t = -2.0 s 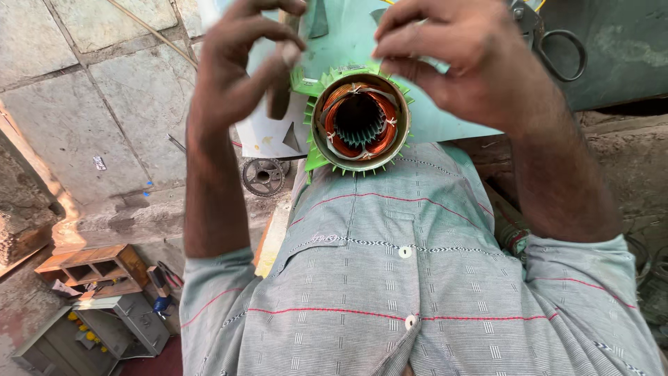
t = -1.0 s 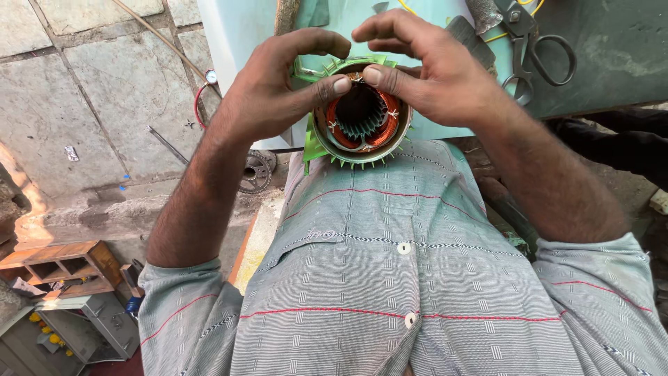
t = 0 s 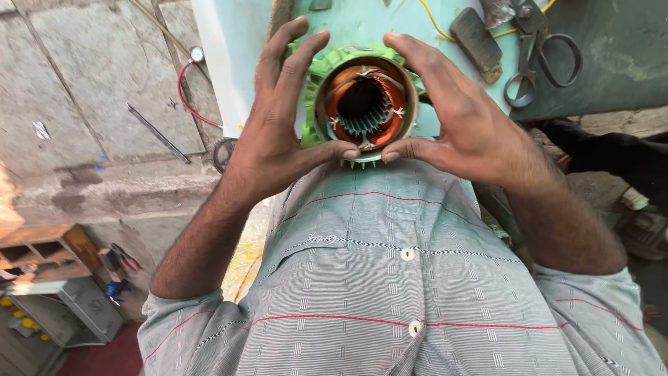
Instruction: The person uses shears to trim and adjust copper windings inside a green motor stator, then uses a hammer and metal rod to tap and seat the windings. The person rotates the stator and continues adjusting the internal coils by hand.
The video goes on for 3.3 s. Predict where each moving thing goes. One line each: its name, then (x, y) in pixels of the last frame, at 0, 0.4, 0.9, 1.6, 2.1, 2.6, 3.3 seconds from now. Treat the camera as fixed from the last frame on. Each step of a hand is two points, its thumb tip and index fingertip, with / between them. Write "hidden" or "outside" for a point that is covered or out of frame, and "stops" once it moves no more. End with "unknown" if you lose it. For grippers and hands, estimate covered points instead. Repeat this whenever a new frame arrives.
green motor stator with copper windings: (364, 107) (362, 112) (360, 112) (357, 100) (351, 100) (354, 96) (364, 104)
left hand: (359, 162)/(319, 35) (354, 164)/(337, 51) (338, 190)/(307, 40) (362, 159)/(274, 39) (361, 160)/(290, 44) (357, 150)/(293, 38) (358, 162)/(282, 42)
right hand: (386, 167)/(395, 39) (377, 161)/(384, 52) (394, 170)/(391, 50) (384, 155)/(398, 49) (378, 154)/(380, 43) (374, 151)/(382, 42) (390, 163)/(408, 39)

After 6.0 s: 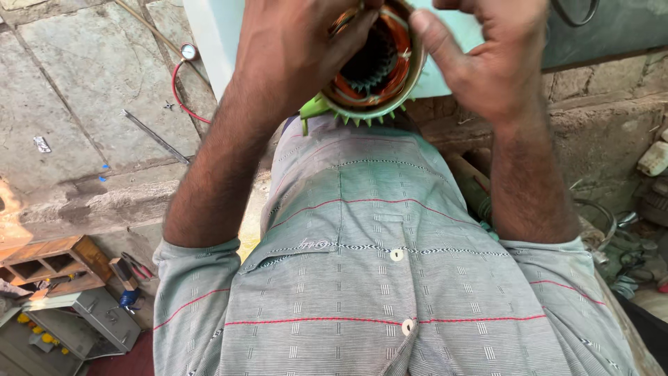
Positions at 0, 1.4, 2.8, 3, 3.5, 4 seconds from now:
green motor stator with copper windings: (367, 61) (347, 91) (346, 85) (347, 86) (352, 92) (351, 92)
left hand: (363, 24)/(367, 4) (339, 70)/(347, 54) (344, 64)/(348, 48) (344, 73)/(351, 47) (343, 76)/(342, 57) (353, 78)/(347, 58)
right hand: (417, 18)/outside (383, 56)/(385, 37) (380, 72)/(378, 49) (379, 86)/(383, 61) (378, 79)/(391, 57) (372, 71)/(387, 46)

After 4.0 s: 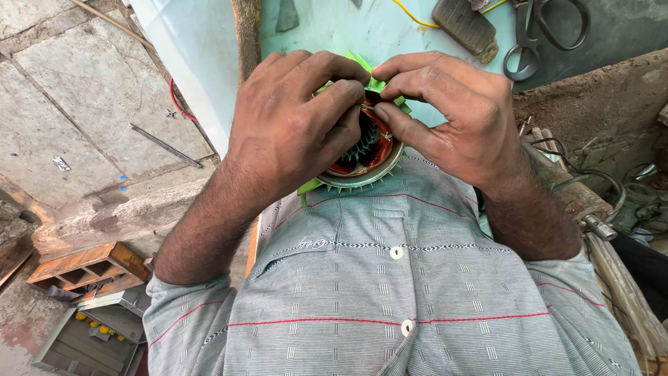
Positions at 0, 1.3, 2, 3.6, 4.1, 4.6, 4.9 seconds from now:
green motor stator with copper windings: (357, 131) (351, 131) (351, 133) (352, 130) (331, 136) (320, 142) (321, 140)
left hand: (357, 114)/(350, 96) (321, 122)/(327, 104) (326, 131)/(330, 116) (357, 95)/(358, 84) unknown
right hand: (377, 109)/(390, 86) (394, 91)/(367, 94) (378, 105)/(371, 97) (378, 178)/(375, 109) (367, 109)/(357, 101) (354, 125)/(338, 116) (357, 121)/(338, 116)

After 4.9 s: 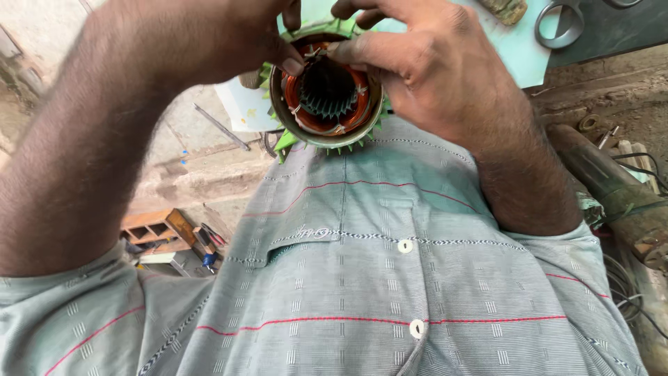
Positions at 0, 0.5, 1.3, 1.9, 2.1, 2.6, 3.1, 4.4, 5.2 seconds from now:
green motor stator with copper windings: (327, 88) (329, 83) (310, 69) (300, 72) (298, 72) (300, 72) (294, 78) (288, 103) (285, 98)
left hand: (296, 60)/(296, 18) (271, 77)/(269, 5) (268, 64)/(257, 52) (275, 63)/(263, 39) (277, 57)/(263, 44) (278, 93)/(269, 54) (282, 93)/(274, 59) (257, 89)/(251, 79) (254, 90)/(259, 76)
right hand: (365, 65)/(341, 54) (392, 61)/(361, 30) (345, 33)/(325, 8) (295, 42)/(288, 21) (294, 41)/(286, 23) (277, 46)/(280, 28) (282, 54)/(265, 34) (325, 80)/(299, 70) (322, 72)/(295, 61)

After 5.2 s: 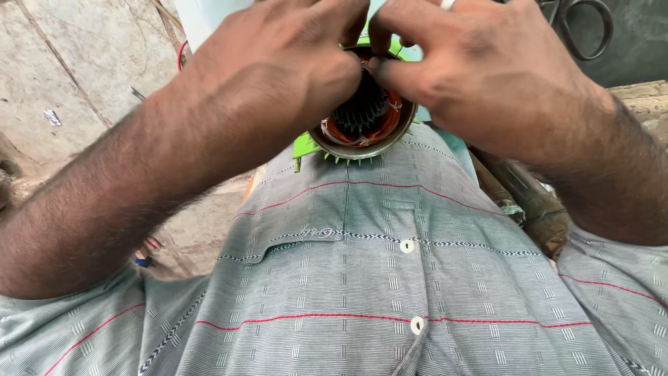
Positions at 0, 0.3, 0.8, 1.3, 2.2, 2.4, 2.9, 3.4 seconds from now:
green motor stator with copper windings: (360, 103) (362, 105) (363, 94) (363, 97) (392, 97) (394, 92) (392, 83) (417, 76)
left hand: (325, 90)/(337, 76) (321, 97)/(323, 81) (334, 136)/(329, 75) (365, 167)/(274, 17) (381, 175)/(325, 13) (379, 166)/outside (361, 150)/(364, 23) (370, 172)/(368, 14)
right hand: (405, 82)/(379, 66) (394, 84)/(389, 68) (417, 118)/(414, 41) (387, 173)/(410, 32) (409, 174)/(427, 34) (403, 165)/(426, 34) (404, 141)/(414, 30) (443, 177)/(472, 17)

